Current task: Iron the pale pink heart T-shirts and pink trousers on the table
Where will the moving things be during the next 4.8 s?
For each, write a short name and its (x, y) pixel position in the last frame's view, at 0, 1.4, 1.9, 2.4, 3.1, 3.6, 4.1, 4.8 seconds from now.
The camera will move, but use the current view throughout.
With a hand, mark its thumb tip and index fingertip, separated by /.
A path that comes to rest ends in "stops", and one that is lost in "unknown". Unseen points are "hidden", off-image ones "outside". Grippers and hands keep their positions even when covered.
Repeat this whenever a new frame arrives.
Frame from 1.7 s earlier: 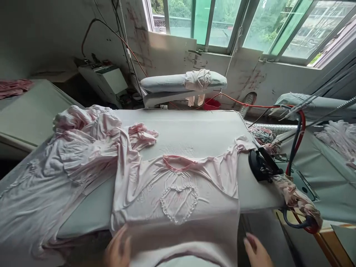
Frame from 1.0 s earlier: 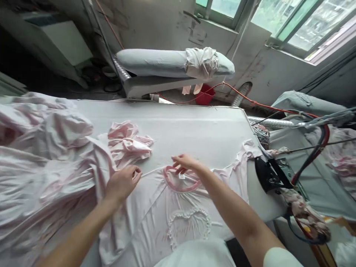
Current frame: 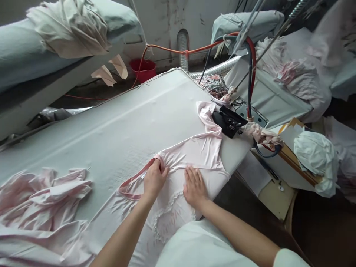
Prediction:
pale pink heart T-shirt: (164, 204) (174, 195) (172, 199) (174, 203) (170, 207) (163, 216) (163, 214) (160, 223)
black steam iron: (229, 122) (229, 122) (229, 122) (227, 122) (174, 163) (172, 158) (156, 167) (171, 159)
right hand: (186, 183)/(184, 168) (186, 178)/(188, 163) (201, 136)/(204, 132) (221, 112)/(224, 107) (160, 167)/(166, 163) (150, 161)/(161, 160) (136, 180)/(144, 174) (139, 171)/(158, 167)

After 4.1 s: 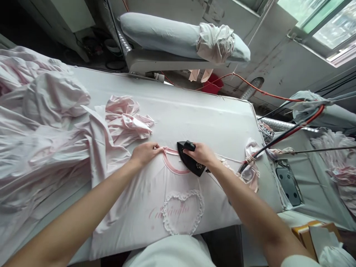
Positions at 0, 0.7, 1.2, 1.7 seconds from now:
pale pink heart T-shirt: (179, 199) (179, 204) (182, 208) (176, 199)
black steam iron: (191, 158) (204, 162) (226, 154) (226, 154)
left hand: (165, 150)/(159, 153) (147, 165)/(147, 167) (177, 176)/(176, 178) (137, 186)/(124, 173)
right hand: (185, 157)/(189, 156) (193, 152)/(202, 160) (175, 180)/(174, 183) (166, 173)/(165, 171)

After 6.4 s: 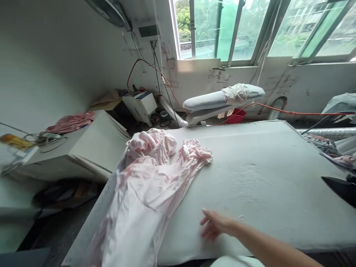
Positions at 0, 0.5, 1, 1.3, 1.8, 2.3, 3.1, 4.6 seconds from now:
black steam iron: (342, 189) (342, 189) (342, 189) (342, 189) (342, 189) (342, 189) (342, 189) (355, 201)
pale pink heart T-shirt: hidden (183, 198) (222, 192) (239, 188) (221, 188) (226, 182) (245, 184) (237, 202)
right hand: (200, 207)/(201, 224) (248, 145)/(248, 146) (323, 210)/(326, 212) (302, 175)/(302, 179) (276, 160)/(278, 158) (266, 154)/(267, 155) (327, 194)/(322, 194) (336, 180)/(344, 180)

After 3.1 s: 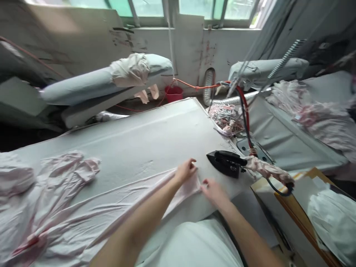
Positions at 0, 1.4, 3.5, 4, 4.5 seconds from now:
black steam iron: (225, 163) (223, 179) (226, 154) (227, 153) (168, 230)
pale pink heart T-shirt: (100, 222) outside (131, 169) (146, 182) (141, 185)
left hand: (197, 168)/(197, 162) (37, 244)/(63, 227) (65, 226)/(57, 230) outside outside
right hand: (204, 182)/(204, 181) (202, 172)/(212, 166) (204, 172)/(207, 169) (223, 150)/(228, 141) (152, 248)/(161, 237)

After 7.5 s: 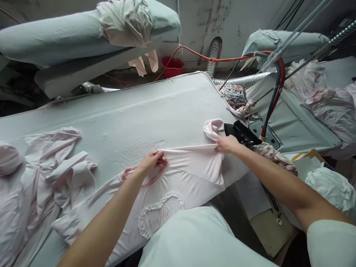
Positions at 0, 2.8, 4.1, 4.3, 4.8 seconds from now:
black steam iron: (243, 135) (243, 135) (239, 152) (202, 173) (173, 155)
pale pink heart T-shirt: (161, 197) (172, 186) (161, 198) (164, 201) (149, 209)
left hand: (164, 150)/(163, 157) (157, 170)/(157, 170) (160, 151)/(159, 153) (159, 148)/(158, 151) (119, 177)/(121, 178)
right hand: (214, 150)/(215, 148) (181, 176)/(186, 161) (228, 151)/(234, 153) (187, 173)/(192, 170) (155, 151)/(161, 152)

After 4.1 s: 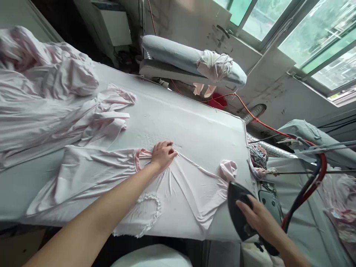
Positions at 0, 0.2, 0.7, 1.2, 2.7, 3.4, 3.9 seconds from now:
black steam iron: (243, 211) (196, 203) (181, 165) (142, 173) (184, 129) (187, 135) (169, 162)
pale pink heart T-shirt: (147, 197) (148, 201) (136, 197) (127, 198) (131, 196) (136, 200) (133, 200)
left hand: (175, 154)/(173, 155) (176, 152)/(174, 154) (134, 151)/(134, 153) (134, 147)/(126, 151) (98, 181)/(94, 165) (105, 172)/(115, 165) (136, 147)/(135, 148)
right hand: (236, 200)/(239, 208) (187, 191)/(191, 192) (174, 152)/(176, 156) (129, 170)/(140, 168) (123, 161)/(129, 168) (173, 128)/(180, 119) (147, 157)/(155, 161)

